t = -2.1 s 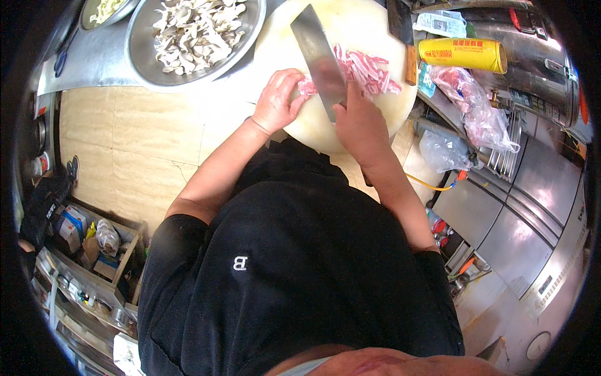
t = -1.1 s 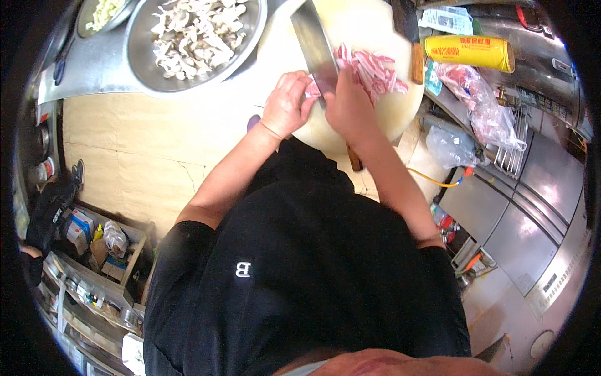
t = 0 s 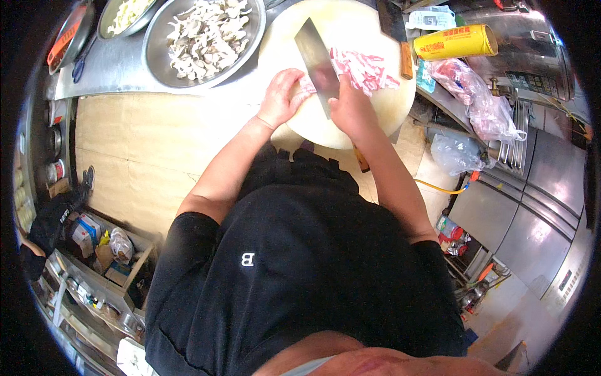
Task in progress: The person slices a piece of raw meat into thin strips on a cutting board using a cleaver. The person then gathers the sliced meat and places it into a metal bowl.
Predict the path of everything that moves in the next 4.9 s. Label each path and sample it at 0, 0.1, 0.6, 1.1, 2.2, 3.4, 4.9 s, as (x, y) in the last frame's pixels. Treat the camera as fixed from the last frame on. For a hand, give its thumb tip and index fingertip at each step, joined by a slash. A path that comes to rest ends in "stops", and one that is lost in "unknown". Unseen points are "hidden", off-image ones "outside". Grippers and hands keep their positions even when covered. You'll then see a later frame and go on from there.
left hand: (308, 94)/(303, 76) (307, 94)/(302, 78) (309, 94)/(305, 80) (311, 96)/(306, 81) (311, 97)/(307, 80) (307, 98)/(306, 85) (293, 91)/(302, 84)
right hand: (332, 102)/(342, 82) (338, 101)/(345, 84) (332, 106)/(339, 87) (328, 100)/(339, 80) (325, 91)/(336, 73) (339, 105)/(350, 82) (343, 113)/(345, 94)

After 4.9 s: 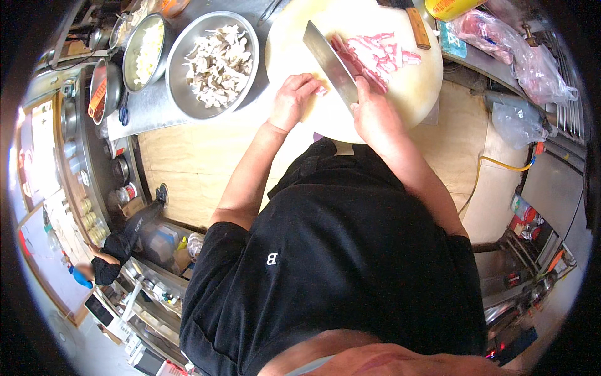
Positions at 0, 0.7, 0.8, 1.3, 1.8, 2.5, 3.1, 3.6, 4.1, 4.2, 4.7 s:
steel cleaver with wooden handle: (335, 70) (336, 73) (336, 74) (326, 80) (320, 85) (319, 83) (310, 73) (319, 84) (304, 63) (312, 70) (312, 70)
small piece of raw pork: (319, 89) (320, 93) (321, 94) (324, 96) (324, 98) (324, 98) (326, 98) stops
left hand: (312, 93)/(318, 84) (314, 96)/(318, 88) (314, 98)/(318, 89) (320, 104)/(320, 96) (321, 104)/(322, 97) (321, 104)/(323, 99) stops
right hand: (362, 106)/(361, 84) (364, 104)/(362, 82) (364, 105)/(362, 82) (355, 116)/(355, 89) (353, 114)/(349, 95) (346, 116)/(347, 87) (335, 101)/(337, 79) (348, 116)/(349, 90) (325, 89)/(326, 58) (338, 102)/(341, 74) (341, 103)/(339, 75)

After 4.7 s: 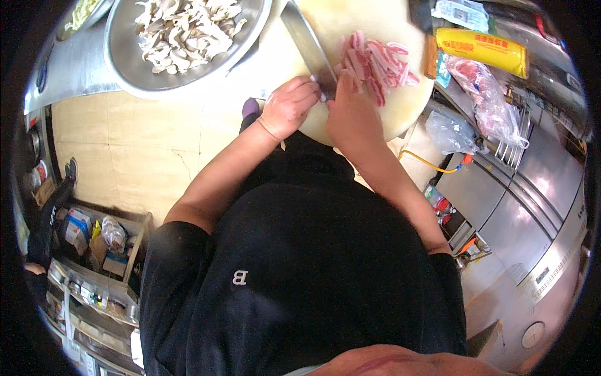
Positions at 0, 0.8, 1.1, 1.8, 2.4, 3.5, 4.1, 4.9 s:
steel cleaver with wooden handle: (313, 56) (332, 48) (386, 50) (339, 49) (412, 54) (377, 85) (402, 123) (394, 107)
small piece of raw pork: (319, 91) (324, 97) (333, 84) hidden hidden hidden hidden hidden
pile of raw pork strips: (377, 66) (377, 66) (377, 66) (377, 66) (353, 66) (380, 62) stops
left hand: (310, 100)/(317, 96) (312, 100)/(322, 96) (330, 70)/(333, 66) (322, 31)/(361, 38) (325, 30)/(330, 30) (274, 74)/(279, 79) (268, 108)/(270, 108) (115, 53)/(120, 51)
right hand: (335, 105)/(344, 74) (347, 83)/(358, 52) (382, 81)/(399, 61) (340, 76)/(346, 56) (400, 82)/(414, 74) (394, 111)/(401, 92) (393, 145)/(396, 140) (374, 127)/(381, 126)

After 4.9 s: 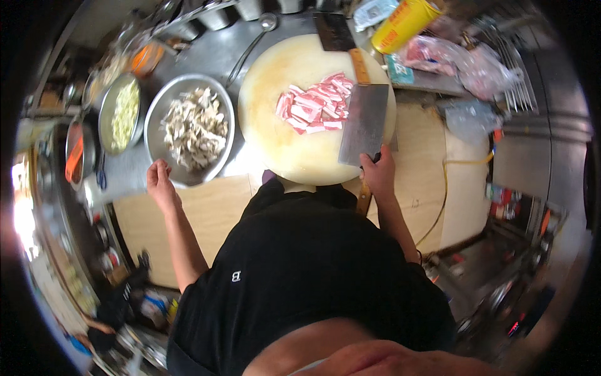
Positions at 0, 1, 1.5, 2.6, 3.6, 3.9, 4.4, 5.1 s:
steel cleaver with wooden handle: (363, 130) (321, 152) (378, 123) (360, 122) stops
pile of raw pork strips: (316, 104) (332, 104) (321, 107) stops
metal bowl of chopped cabbage: (123, 114) (123, 114) (123, 114) hidden (339, 344) outside outside (342, 367)
left hand: (158, 163)/(161, 160) (315, 105)/(323, 98) (142, 102)/(146, 101) (213, 77)/(218, 75) (344, 334)/(348, 332) (323, 363)/(324, 360) (311, 368)/(309, 365) (335, 359)/(339, 354)
right hand: (360, 154)/(368, 150) (351, 179)/(350, 170) (376, 146)/(378, 152) (331, 216)/(338, 215) (298, 342)/(297, 340) (277, 367)/(281, 360) (266, 370)/(267, 366) outside

